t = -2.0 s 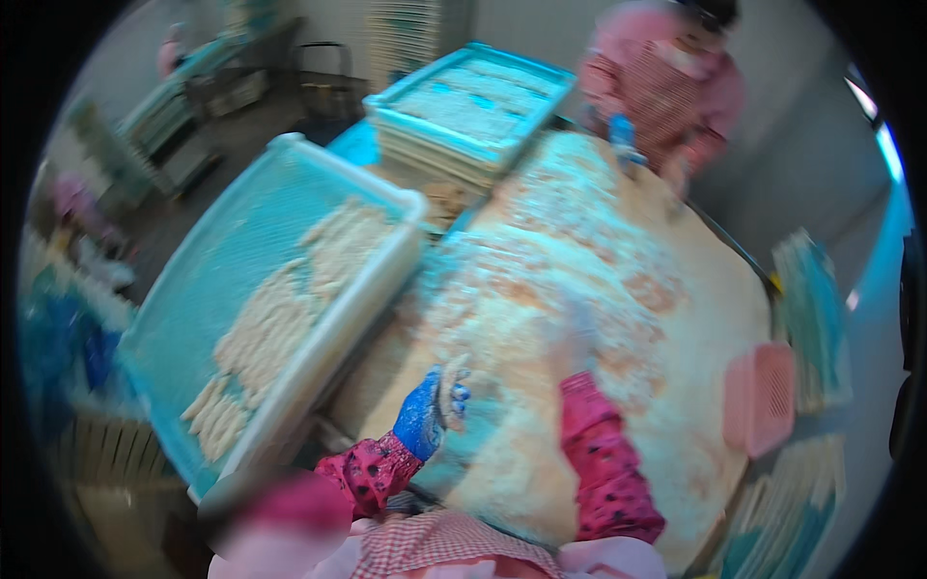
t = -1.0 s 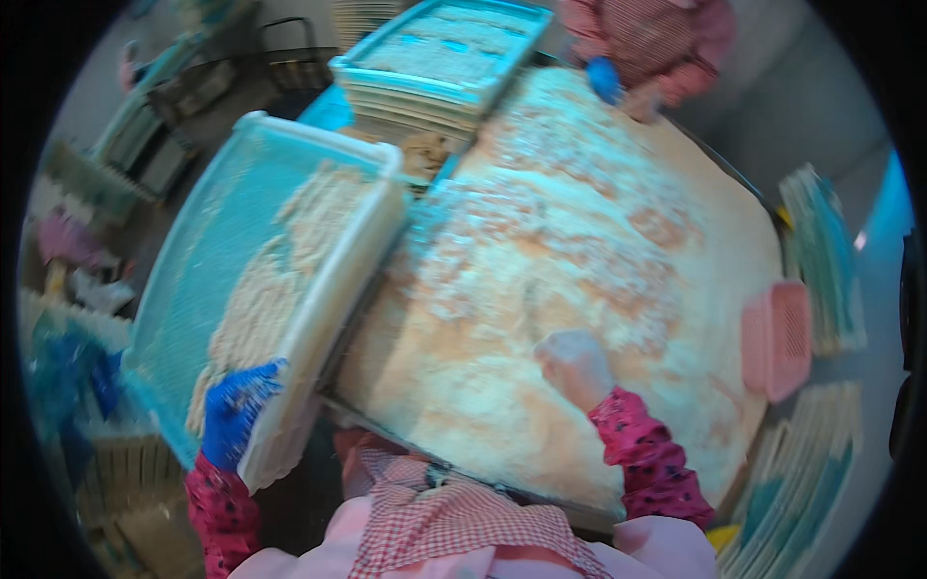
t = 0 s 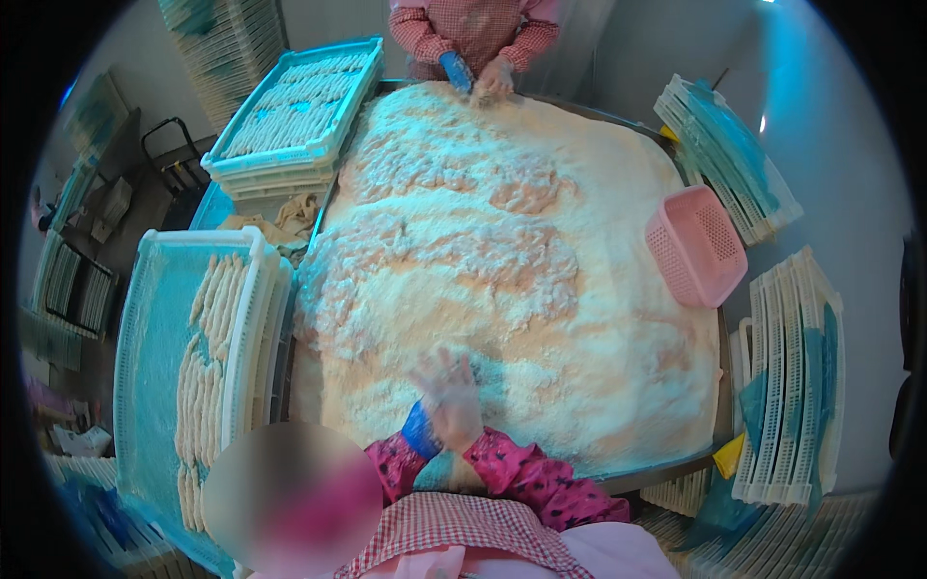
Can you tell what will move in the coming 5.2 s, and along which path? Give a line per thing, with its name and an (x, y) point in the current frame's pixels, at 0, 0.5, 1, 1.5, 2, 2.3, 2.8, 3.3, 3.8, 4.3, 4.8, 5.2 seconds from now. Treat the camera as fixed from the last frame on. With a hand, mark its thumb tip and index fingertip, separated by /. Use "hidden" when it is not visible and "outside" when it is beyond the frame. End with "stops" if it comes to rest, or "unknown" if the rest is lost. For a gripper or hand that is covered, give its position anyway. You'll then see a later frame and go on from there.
flour-coated meat strip: (439, 388) (422, 380) (125, 367) (177, 388) hidden hidden hidden hidden hidden hidden hidden hidden
flour-coated meat strip: hidden hidden hidden (531, 234) (451, 362) (478, 362) (449, 384) (407, 385) (146, 378) (168, 431) hidden hidden
flour-coated meat strip: hidden hidden hidden hidden hidden hidden hidden hidden hidden (561, 239) (420, 370) (465, 388)
left hand: (449, 410)/(453, 382) (408, 381)/(418, 357) (140, 365)/(154, 360) (169, 395)/(162, 377) (441, 409)/(444, 361) (448, 393)/(450, 364) (436, 390)/(455, 376) (391, 369)/(411, 359) (147, 393)/(152, 385) (151, 420)/(154, 407) (431, 401)/(417, 379) (457, 405)/(459, 388)
right hand: (426, 392)/(421, 359) (408, 408)/(402, 350) (504, 253)/(505, 243) (520, 246)/(524, 236) (468, 394)/(462, 356) (534, 385)/(538, 364) (429, 400)/(425, 367) (489, 281)/(500, 257) (532, 253)/(533, 241) (544, 249)/(546, 245) (509, 397)/(508, 374) (486, 405)/(484, 382)

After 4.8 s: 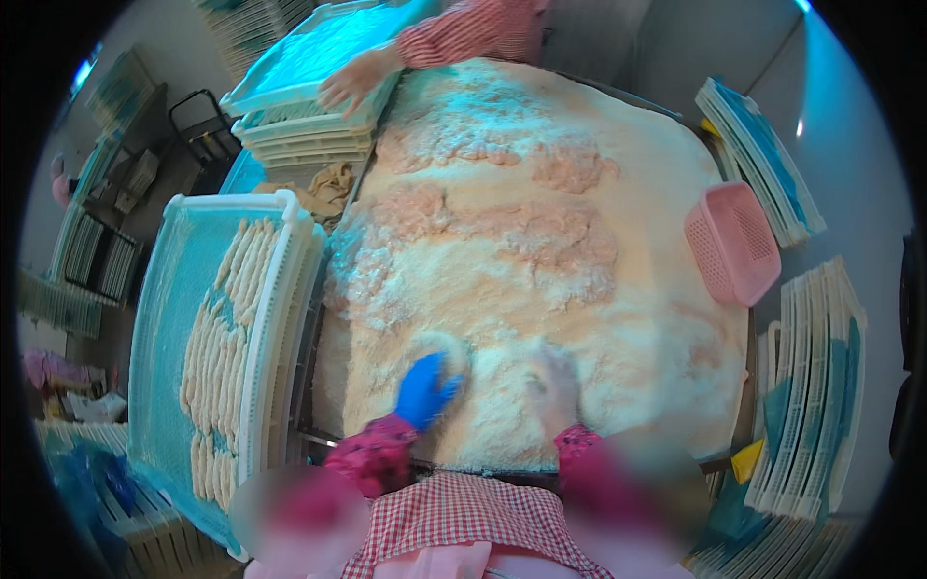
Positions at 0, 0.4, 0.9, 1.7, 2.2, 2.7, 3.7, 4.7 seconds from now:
flour-coated meat strip: (446, 347) (492, 368) (488, 350) (240, 391) (190, 451) hidden hidden hidden
flour-coated meat strip: hidden hidden hidden hidden (590, 240) (524, 359) (513, 348) (246, 313)
left hand: (455, 380)/(442, 356) (482, 385)/(485, 367) (487, 367)/(495, 357) (194, 374)/(211, 350) (168, 435)/(167, 421) (488, 381)/(496, 359) (489, 368)/(491, 344) (180, 297)/(195, 278)
right hand: (535, 379)/(536, 356) (512, 386)/(512, 362) (534, 356)/(547, 325) (583, 258)/(586, 250) (583, 246)/(589, 242) (539, 370)/(550, 355) (533, 362)/(541, 332) (560, 255)/(568, 240)

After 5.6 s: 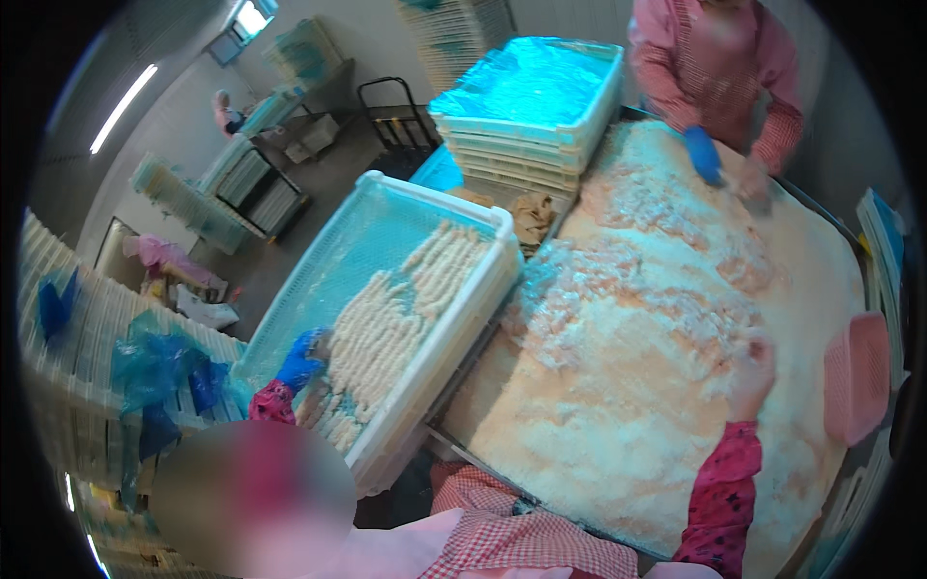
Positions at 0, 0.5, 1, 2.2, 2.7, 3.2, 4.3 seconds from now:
flour-coated meat strip: hidden hidden (730, 360) (662, 417) (649, 425) (474, 270) hidden
left hand: (317, 359)/(314, 333) (557, 427)/(558, 391) (607, 420)/(618, 407) (654, 428)/(661, 413) (623, 418)/(634, 399) (450, 244)/(470, 238) (599, 437)/(611, 411)
right hand: (728, 351)/(731, 344) (683, 419)/(695, 405) (723, 374)/(730, 364) (703, 431)/(717, 410) (630, 433)/(642, 391) (729, 347)/(736, 337) (635, 451)/(647, 431)

